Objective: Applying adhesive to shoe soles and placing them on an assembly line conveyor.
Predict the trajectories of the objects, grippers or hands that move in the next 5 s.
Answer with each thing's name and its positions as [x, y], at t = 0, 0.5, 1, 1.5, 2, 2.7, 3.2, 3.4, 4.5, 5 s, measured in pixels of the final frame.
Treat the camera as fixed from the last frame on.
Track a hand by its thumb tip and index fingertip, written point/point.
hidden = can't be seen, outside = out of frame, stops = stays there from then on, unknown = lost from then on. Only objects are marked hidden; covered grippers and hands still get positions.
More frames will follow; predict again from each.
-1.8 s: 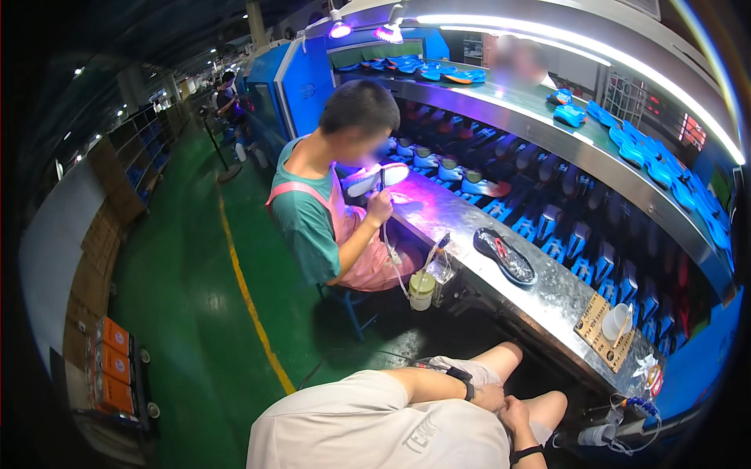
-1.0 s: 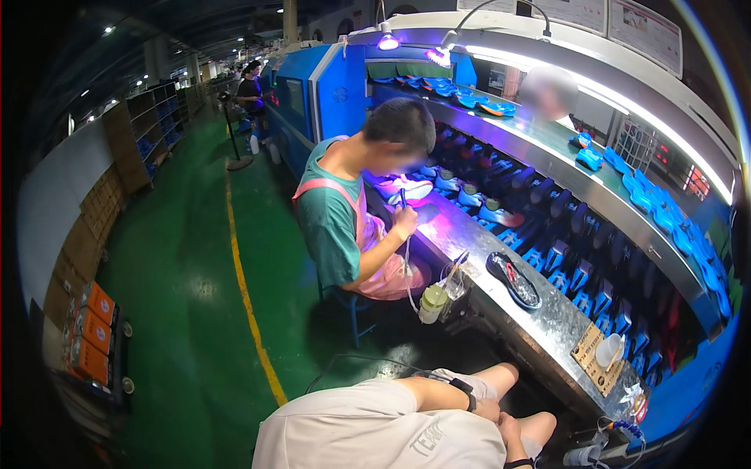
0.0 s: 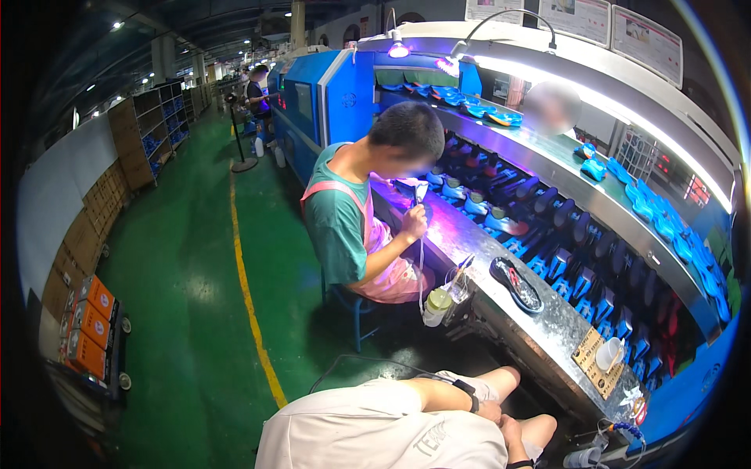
left hand: [491, 424]/[487, 424] [493, 422]/[490, 421] [500, 411]/[497, 409] [493, 426]/[489, 423] [495, 422]/[493, 420] [496, 424]/[494, 423] [492, 424]/[501, 425] [493, 425]/[497, 425] [490, 425]/[493, 422] [489, 427]/[490, 425]
right hand: [493, 424]/[500, 425] [496, 422]/[502, 421] [500, 423]/[504, 420] [495, 424]/[499, 423] [503, 422]/[499, 419] [509, 421]/[504, 421] [509, 422]/[505, 423] [506, 422]/[502, 422] stops

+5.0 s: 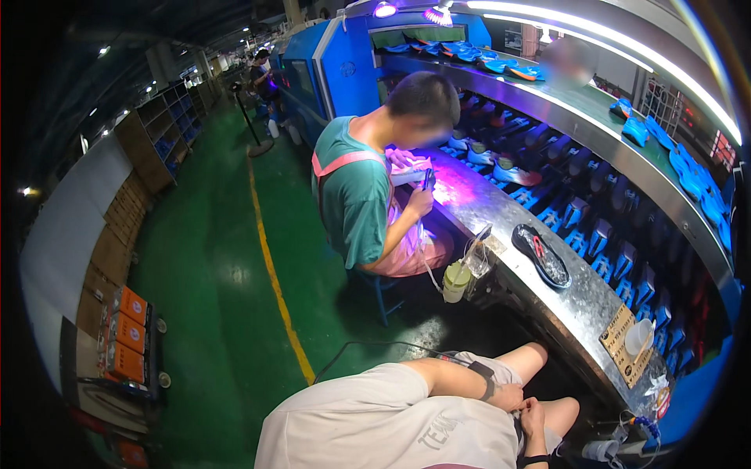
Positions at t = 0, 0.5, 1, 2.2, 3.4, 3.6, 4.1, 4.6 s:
left hand: [512, 410]/[512, 407] [513, 408]/[522, 403] [516, 409]/[531, 401] [509, 407]/[526, 403] [515, 408]/[517, 406] [514, 409]/[519, 405] stops

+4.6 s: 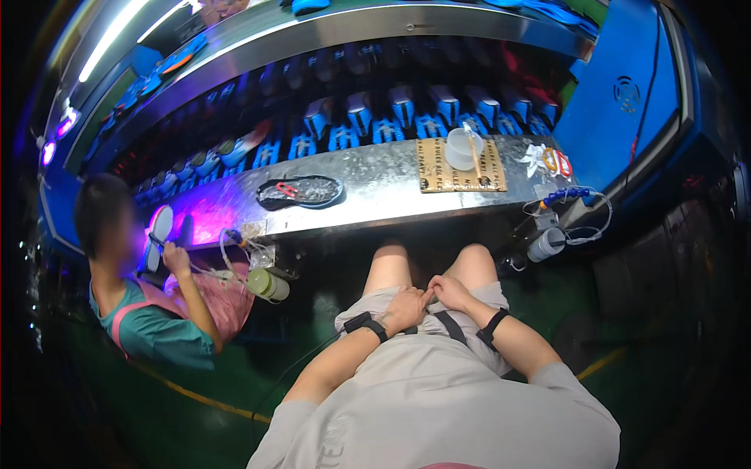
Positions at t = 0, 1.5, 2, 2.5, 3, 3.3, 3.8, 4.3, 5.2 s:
left hand: [424, 308]/[432, 291] [432, 299]/[437, 284] [436, 297]/[435, 290] [431, 298]/[434, 289] [430, 299]/[437, 290] [429, 301]/[435, 286] [420, 310]/[434, 287] stops
right hand: [436, 287]/[432, 287] [444, 280]/[440, 282] [444, 280]/[439, 283] [442, 280]/[438, 283] [442, 282]/[441, 283] [440, 285]/[439, 285] [436, 293]/[435, 292] [431, 297]/[428, 296] [468, 175]/[467, 146]

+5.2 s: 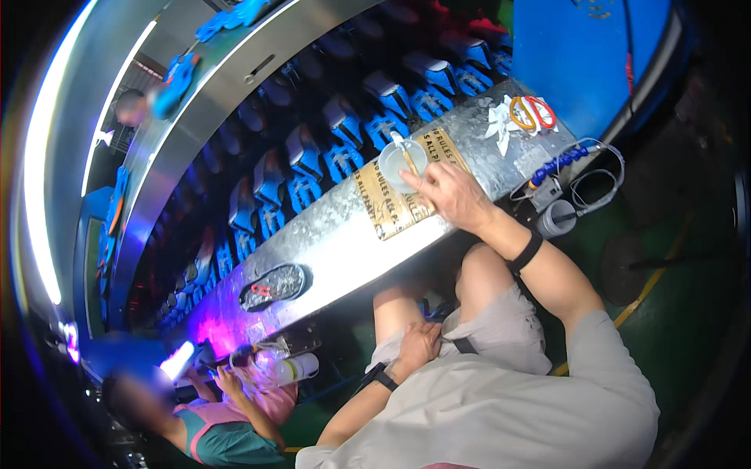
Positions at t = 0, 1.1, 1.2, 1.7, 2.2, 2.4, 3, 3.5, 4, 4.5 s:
wooden-handled glue brush: [410, 159] [485, 151] [489, 154] [482, 144] [486, 138] [483, 139] [493, 143] [493, 142] [495, 125] [437, 131]
blue shoe sole: [116, 197] [116, 197] [116, 197] [118, 194] [133, 186] [177, 198] [333, 269] [323, 267] [336, 258] [337, 258]
left hand: [438, 340]/[440, 326] [119, 207]/[106, 206] [117, 214]/[107, 212] [132, 203]/[131, 199] [141, 211]/[144, 209] [189, 231]/[190, 219] [323, 292]/[346, 267] [323, 301]/[330, 260] [348, 304]/[340, 258] [347, 305]/[341, 257]
right hand: [424, 200]/[403, 173] [477, 148]/[473, 139] [478, 149]/[475, 143] [484, 143]/[479, 132] [477, 137]/[473, 127] [475, 137]/[467, 129] [476, 139]/[469, 135] [475, 139]/[468, 136] [457, 140]/[455, 135] [417, 153]/[424, 149]

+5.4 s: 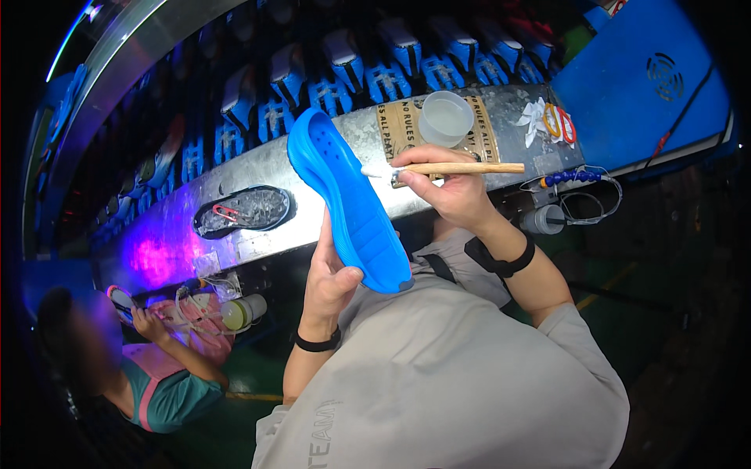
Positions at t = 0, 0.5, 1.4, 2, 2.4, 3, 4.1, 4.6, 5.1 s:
wooden-handled glue brush: [452, 169] [452, 194] [477, 200] [476, 99] [491, 119] [443, 203] [458, 214] [463, 209] [526, 185]
blue shoe sole: [349, 202] [357, 207] [340, 197] [349, 204] [341, 201] [339, 203] [331, 193] [332, 186] [330, 155]
left hand: [362, 273]/[349, 198] [370, 280]/[355, 203] [365, 281]/[343, 195] [364, 283]/[350, 201] [350, 274]/[348, 200] [357, 279]/[343, 197] [364, 279]/[332, 194] [370, 278]/[328, 194] [231, 227]/[340, 150]
right hand: [404, 177]/[399, 167] [409, 198]/[408, 193] [427, 202]/[424, 193] [455, 111]/[457, 108] [453, 125]/[452, 120] [401, 209]/[398, 203] [420, 234]/[417, 231] [426, 228]/[421, 224] [505, 177]/[495, 169]

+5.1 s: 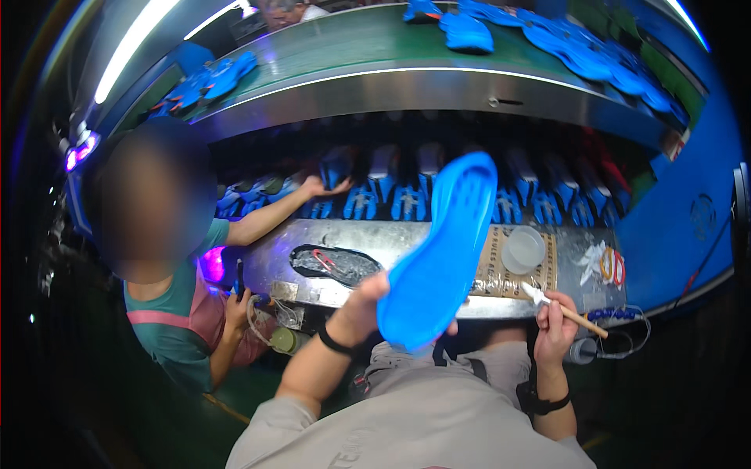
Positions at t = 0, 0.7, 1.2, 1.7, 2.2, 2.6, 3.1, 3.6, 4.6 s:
wooden-handled glue brush: [568, 312] [543, 313] [553, 298] [571, 282] [579, 246] [575, 248] [573, 259] [522, 289] [518, 310]
blue shoe sole: [440, 252] [326, 22] [326, 22] [326, 22] hidden hidden hidden hidden hidden
blue shoe sole: [231, 75] [235, 73] [225, 77] [221, 81] [300, 204] [429, 330] [436, 308] [447, 319] [437, 313]
left hand: [380, 270]/[451, 251] [245, 95]/[227, 97] [216, 102]/[206, 108] [227, 100]/[225, 111] [230, 167]/[226, 151] [417, 314]/[441, 305] [426, 330]/[441, 299] [433, 340]/[448, 308] [424, 339]/[435, 300]
right hand: [554, 303]/[548, 295] [526, 304]/[520, 298] [536, 288]/[533, 281] [555, 272]/[550, 267] [560, 244]/[557, 245] [556, 246]/[554, 245] [552, 255]/[549, 251] [501, 286]/[497, 275] [492, 313]/[486, 304]

